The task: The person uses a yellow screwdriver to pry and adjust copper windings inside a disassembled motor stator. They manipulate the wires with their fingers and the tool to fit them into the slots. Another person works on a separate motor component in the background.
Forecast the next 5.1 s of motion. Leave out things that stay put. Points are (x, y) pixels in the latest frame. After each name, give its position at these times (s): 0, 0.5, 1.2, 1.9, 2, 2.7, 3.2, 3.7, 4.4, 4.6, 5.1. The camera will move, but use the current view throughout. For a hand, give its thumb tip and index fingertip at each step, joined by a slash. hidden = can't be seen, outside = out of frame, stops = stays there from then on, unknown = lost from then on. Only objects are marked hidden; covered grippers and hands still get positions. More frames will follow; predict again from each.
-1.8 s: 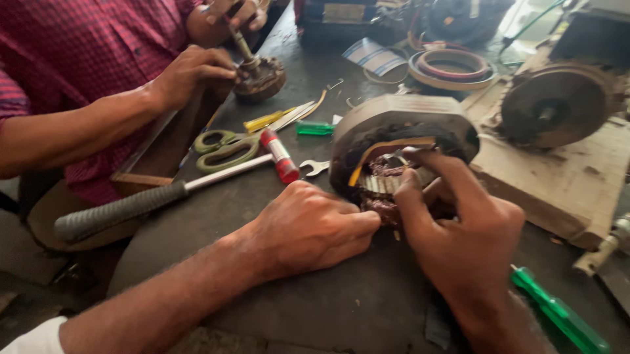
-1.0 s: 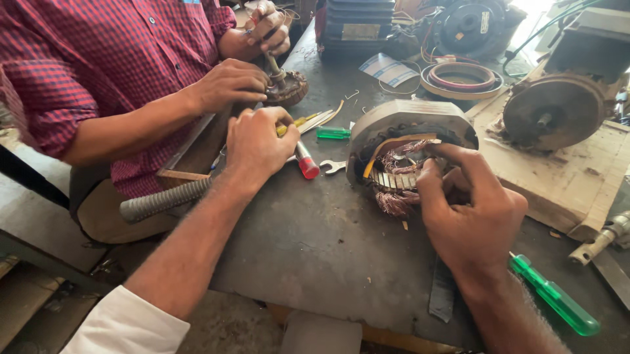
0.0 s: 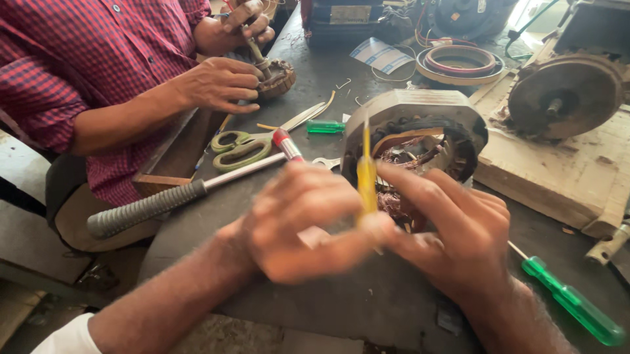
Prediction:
yellow screwdriver: (366, 177) (513, 206) (441, 168) (451, 166) (451, 166) (439, 169) (460, 167) (456, 169) (477, 165) (491, 162) (453, 170)
left hand: (375, 222)/(388, 218) (360, 198)/(358, 178) (374, 212)/(365, 192) (375, 213)/(364, 201) (375, 213)/(362, 201) (376, 215)/(368, 197) (377, 213)/(371, 193) (378, 211)/(376, 193) (379, 218)/(395, 171) (382, 217)/(401, 151) (382, 219)/(371, 187)
right hand: (375, 209)/(385, 164) (465, 175)/(487, 168) (421, 167)/(459, 146) (422, 166)/(457, 149) (421, 161)/(459, 145) (416, 169)/(449, 153) (430, 163)/(469, 150) (425, 164)/(464, 152) (444, 157)/(489, 147) (454, 154)/(509, 145) (421, 167)/(458, 153)

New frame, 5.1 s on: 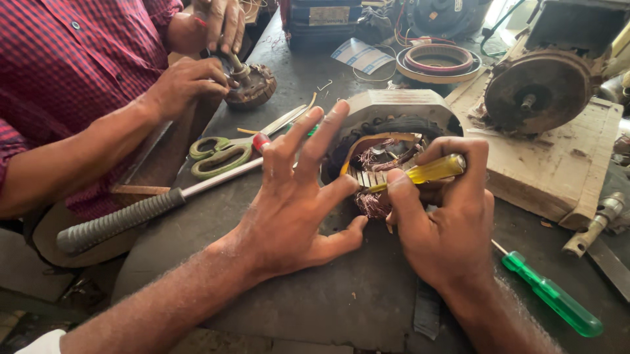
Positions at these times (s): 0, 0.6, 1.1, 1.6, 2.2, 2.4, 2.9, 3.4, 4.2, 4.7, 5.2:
yellow screwdriver: (423, 174) (421, 170) (431, 167) (427, 167) (451, 157) (444, 166) (423, 169) (433, 165) (432, 164) (456, 158) (468, 169)
left hand: (360, 225)/(348, 194) (358, 231)/(356, 192) (359, 230)/(355, 191) (359, 237)/(357, 192) (359, 235)/(371, 171) (359, 227)/(355, 188) (360, 230)/(351, 202) (357, 241)/(359, 190) (359, 243)/(362, 195) (363, 238)/(370, 178) (359, 213)/(364, 187)
right hand: (395, 171)/(430, 155) (396, 167)/(432, 153) (405, 162)/(438, 149) (401, 164)/(436, 151) (425, 151)/(460, 139) (415, 157)/(452, 146) (396, 166)/(427, 151) (407, 159)/(440, 150) (409, 159)/(437, 146) (427, 150)/(466, 139) (441, 157)/(485, 148)

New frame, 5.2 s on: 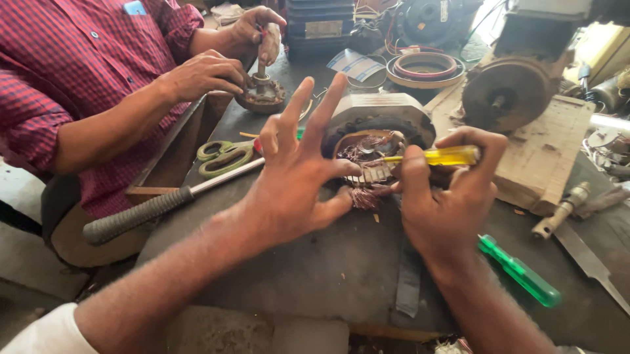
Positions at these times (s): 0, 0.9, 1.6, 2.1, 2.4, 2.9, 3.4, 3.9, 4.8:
yellow screwdriver: (438, 156) (456, 154) (464, 153) (457, 155) (428, 164) (421, 161) (418, 161) (427, 156) (480, 156)
left hand: (348, 200)/(352, 177) (379, 184)/(422, 159) (379, 155)/(371, 144) (367, 184)/(375, 177) (352, 193)/(359, 178) (352, 198)/(354, 179) (352, 195)/(352, 180) (349, 190)/(357, 165) (369, 161)/(388, 87)
right hand: (415, 146)/(452, 137) (436, 147)/(473, 137) (443, 144)/(479, 136) (438, 148)/(473, 138) (410, 156)/(429, 150) (404, 153)/(422, 150) (401, 151)/(422, 150) (408, 148)/(429, 141) (457, 136)/(481, 138)

